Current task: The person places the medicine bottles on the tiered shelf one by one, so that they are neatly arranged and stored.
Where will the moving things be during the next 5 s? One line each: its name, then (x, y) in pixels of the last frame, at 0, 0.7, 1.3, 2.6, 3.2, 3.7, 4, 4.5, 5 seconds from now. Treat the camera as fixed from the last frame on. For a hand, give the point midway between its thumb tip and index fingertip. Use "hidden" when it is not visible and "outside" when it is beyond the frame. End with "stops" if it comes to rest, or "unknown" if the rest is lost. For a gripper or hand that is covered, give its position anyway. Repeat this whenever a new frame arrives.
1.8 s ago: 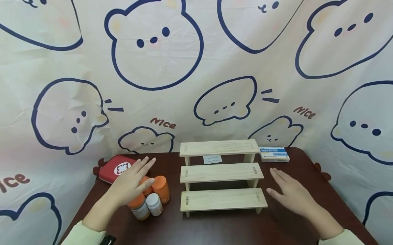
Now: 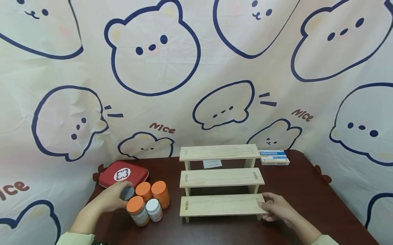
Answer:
gray-capped medicine bottle: (128, 195) (129, 176) (158, 147) (198, 140) stops
left hand: (129, 195) (126, 171) (156, 140) (198, 132) (199, 129) (183, 121) (170, 126) (159, 138) (154, 159)

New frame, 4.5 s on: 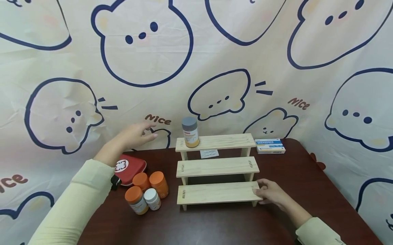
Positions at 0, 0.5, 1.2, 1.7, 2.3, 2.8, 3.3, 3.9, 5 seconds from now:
orange medicine bottle: (159, 184) (159, 184) (162, 181) (166, 178) (158, 171) (162, 158) (189, 151) (208, 131) (216, 130)
left hand: (153, 130) (150, 151) (159, 176) (164, 173) (156, 165) (160, 150) (187, 141) (207, 121) (216, 123)

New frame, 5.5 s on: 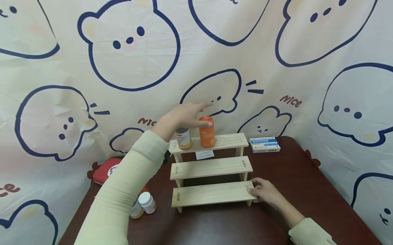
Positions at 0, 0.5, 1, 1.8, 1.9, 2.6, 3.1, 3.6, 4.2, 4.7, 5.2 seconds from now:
orange medicine bottle: (146, 189) (146, 189) (146, 189) (146, 189) (146, 189) (132, 186) (142, 183) (145, 183) (151, 174) (166, 167) (218, 148)
left hand: (209, 114) (194, 106) (172, 111) (149, 144) (149, 150) (138, 181) (146, 178) (149, 177) (151, 168) (168, 159) (217, 140)

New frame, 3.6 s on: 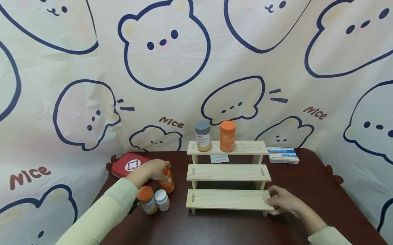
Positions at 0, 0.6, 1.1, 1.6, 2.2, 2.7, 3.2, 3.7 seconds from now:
orange medicine bottle: (166, 180) (173, 172) (190, 167) (244, 153) (259, 136) stops
left hand: (167, 175) (171, 167) (190, 160) (240, 145) (258, 128) (258, 128) (259, 128) (257, 111)

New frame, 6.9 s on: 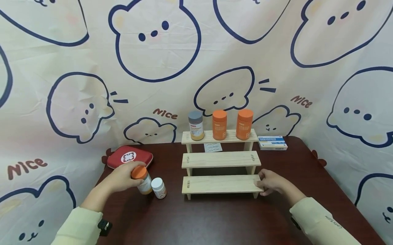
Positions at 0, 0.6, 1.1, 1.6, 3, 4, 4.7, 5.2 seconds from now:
orange-capped bottle with white label: (142, 180) (152, 155) (174, 144) (190, 143) (197, 148) stops
small white medicine bottle: (159, 189) (159, 189) (159, 189) (159, 189) (159, 189) (160, 187) (166, 184) (193, 178)
left hand: (141, 173) (149, 148) (172, 137) (189, 137) (188, 137) (159, 183) (165, 180) (194, 172)

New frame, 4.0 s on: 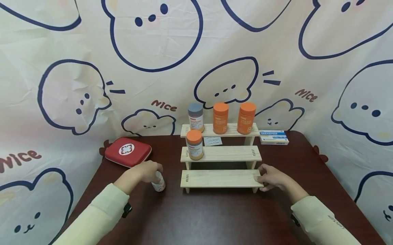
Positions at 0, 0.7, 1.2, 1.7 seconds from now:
small white medicine bottle: (158, 182) (165, 179) (193, 174) (221, 148)
left hand: (157, 178) (163, 175) (193, 168) (221, 146)

